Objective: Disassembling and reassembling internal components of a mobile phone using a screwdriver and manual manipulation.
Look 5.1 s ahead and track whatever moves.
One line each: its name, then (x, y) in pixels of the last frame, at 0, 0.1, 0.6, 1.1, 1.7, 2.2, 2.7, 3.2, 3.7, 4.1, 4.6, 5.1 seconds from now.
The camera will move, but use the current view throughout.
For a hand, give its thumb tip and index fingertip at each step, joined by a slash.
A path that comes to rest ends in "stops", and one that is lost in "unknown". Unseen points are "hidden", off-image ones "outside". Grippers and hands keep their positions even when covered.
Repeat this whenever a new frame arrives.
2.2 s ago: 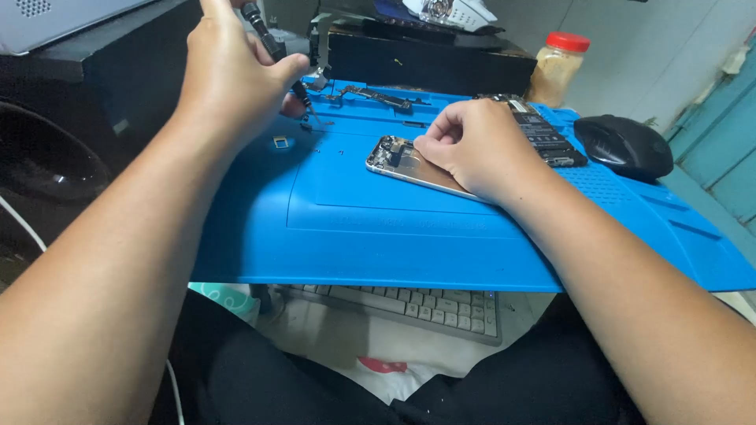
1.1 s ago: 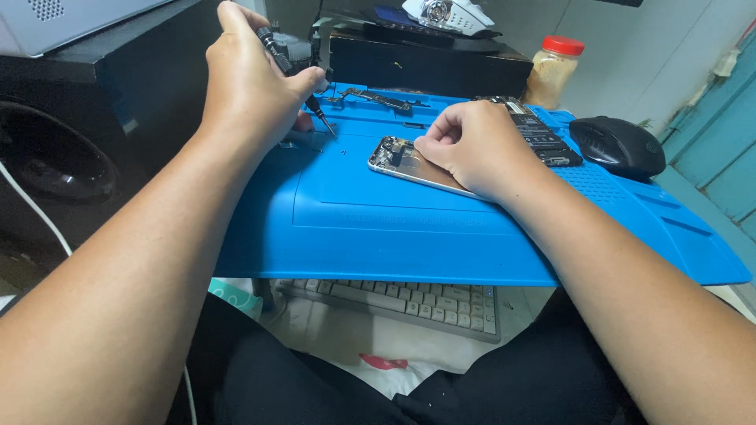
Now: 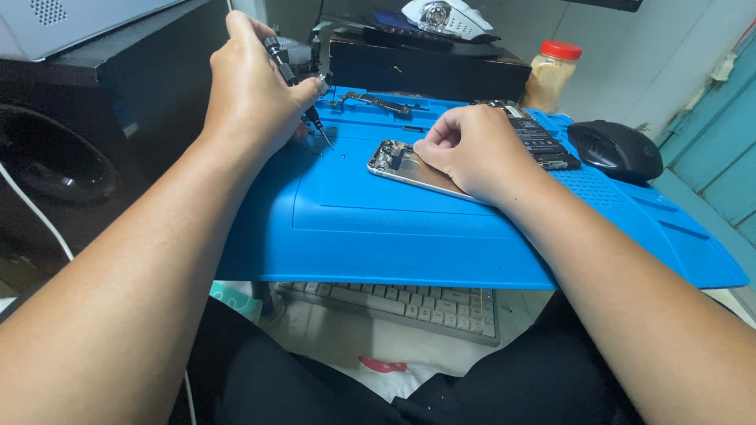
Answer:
black precision screwdriver: (292, 81) (292, 81) (297, 71) (298, 77) (299, 80) (318, 53) (360, 81) hidden hidden hidden hidden hidden
left hand: (322, 78)/(276, 38) (322, 77)/(276, 36) (315, 67)/(276, 22) (311, 78)/(278, 27) (315, 79)/(280, 27) (310, 29)/(277, 28) (348, 100)/(347, 146) (367, 169)/(371, 197) (360, 191)/(358, 199) (356, 200)/(356, 192) (352, 198)/(361, 186) (356, 197)/(364, 185)

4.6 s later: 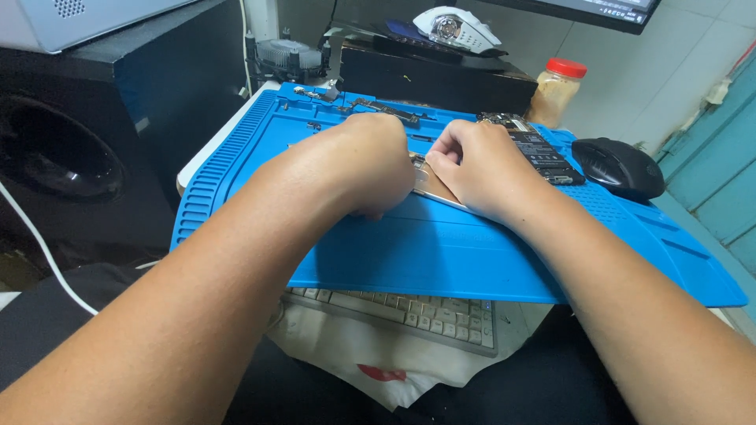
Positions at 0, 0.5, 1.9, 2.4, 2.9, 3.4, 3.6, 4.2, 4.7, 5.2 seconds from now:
black precision screwdriver: hidden hidden hidden hidden hidden (296, 59) (297, 58) (269, 65) (278, 80) (287, 85)
left hand: (362, 203)/(370, 192) (365, 202)/(373, 191) (392, 160)/(389, 161) (392, 163)/(391, 166) (391, 151)/(389, 152) (311, 58)/(299, 39) (300, 54)/(294, 30) (270, 43)/(247, 14) (280, 61)/(259, 26) (292, 69)/(276, 36)

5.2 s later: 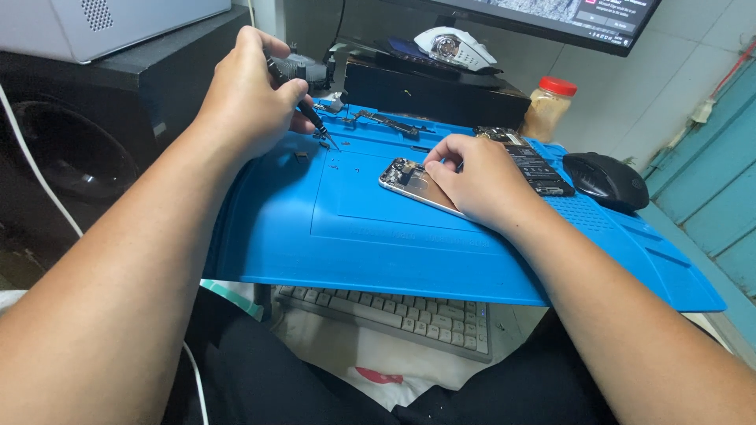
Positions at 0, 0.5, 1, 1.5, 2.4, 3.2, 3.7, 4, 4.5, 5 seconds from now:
black precision screwdriver: (297, 98) (299, 97) (397, 100) (389, 111) (387, 115) (399, 66) (409, 143) hidden hidden hidden
left hand: (302, 83)/(288, 53) (305, 81)/(290, 52) (394, 77)/(374, 67) (386, 91)/(364, 77) (388, 94)/(365, 81) (395, 59)/(383, 68) (396, 146)/(404, 165) (411, 166)/(401, 185) (410, 168)/(388, 184) (402, 166)/(383, 183)
right hand: (428, 163)/(423, 167) (426, 158)/(423, 165) (423, 161)/(418, 162) (428, 151)/(434, 142) (429, 148)/(434, 152) (493, 135)/(467, 118) (448, 212)/(460, 188) (441, 208)/(453, 209) (439, 210)/(455, 214) (438, 211)/(460, 220)

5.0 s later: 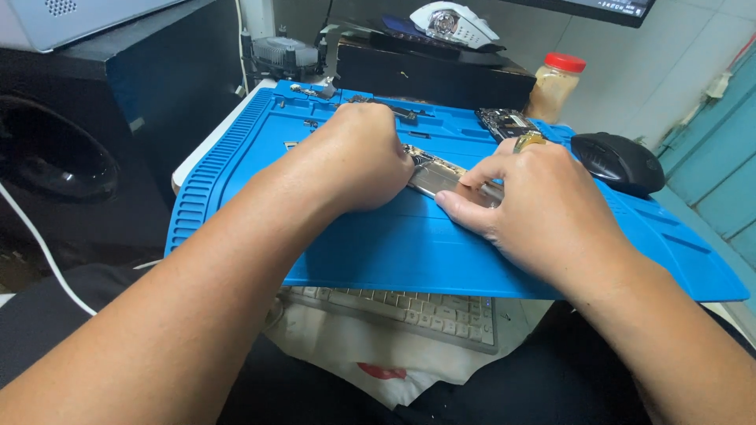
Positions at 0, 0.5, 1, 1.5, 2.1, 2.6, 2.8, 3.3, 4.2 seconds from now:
left hand: (399, 153)/(380, 172) (404, 155)/(384, 176) (395, 162)/(401, 173) (397, 155)/(407, 158) (400, 155)/(398, 158) (400, 162)/(403, 172) (418, 153)/(403, 168) (398, 165)/(401, 168) (411, 161)/(423, 153)
right hand: (439, 200)/(463, 209) (440, 200)/(460, 203) (445, 200)/(468, 206) (475, 209)/(465, 185) (455, 208)/(458, 210) stops

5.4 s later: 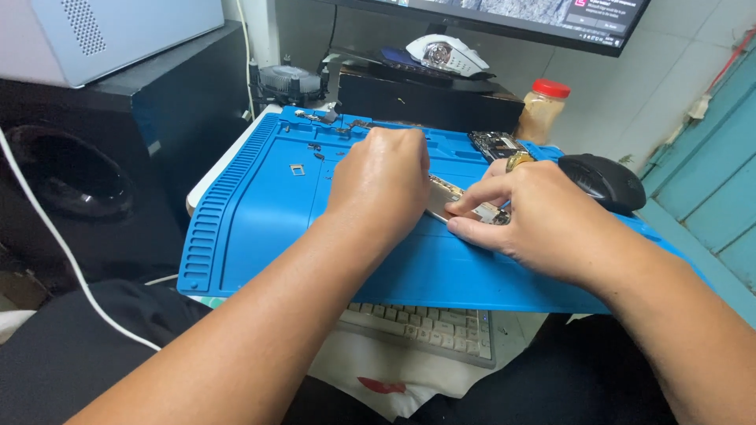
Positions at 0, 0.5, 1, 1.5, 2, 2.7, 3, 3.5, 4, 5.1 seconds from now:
black precision screwdriver: hidden hidden hidden hidden (306, 87) (280, 44) (249, 37) (263, 62) (262, 62) (307, 63)
open metal phone housing: (449, 199) (449, 199) (448, 200) (448, 202) (438, 196) (423, 188) (428, 185) (437, 190) (437, 204) (437, 204)
left hand: (407, 180)/(414, 176) (409, 185)/(419, 174) (410, 174)/(402, 183) (414, 162)/(414, 167) (303, 81)/(326, 29) (278, 32)/(309, 21) (252, 13)/(290, 70) (254, 18)/(293, 75) (260, 22)/(299, 76) (326, 58)/(348, 84)
right hand: (448, 225)/(449, 226) (450, 224)/(449, 222) (450, 225)/(448, 225) (451, 227)/(449, 222) (470, 228)/(458, 200) (380, 197)/(383, 187) (387, 198)/(383, 185) (405, 201)/(396, 174) (378, 188)/(371, 181) (380, 109)/(374, 117)

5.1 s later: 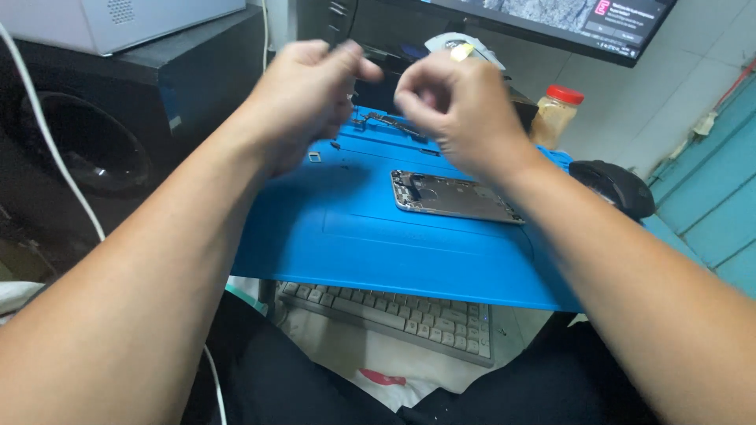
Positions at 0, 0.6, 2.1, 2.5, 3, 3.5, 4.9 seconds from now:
black precision screwdriver: (335, 50) (378, 76) (387, 98) (384, 96) (381, 81) (350, 78) (346, 56)
tiny metal phone component: hidden (424, 102) (422, 137) (415, 122) hidden hidden hidden
left hand: (355, 46)/(374, 74) (422, 105)/(377, 109) (419, 131)/(403, 144) (404, 127)/(394, 135) (425, 102)/(388, 117) (366, 95)/(357, 107) (372, 71)/(359, 86)
right hand: (405, 101)/(398, 109) (419, 113)/(424, 100) (424, 128)/(420, 140) (418, 128)/(416, 143) (416, 111)/(402, 115) (390, 161)/(390, 161) (429, 151)/(431, 161)

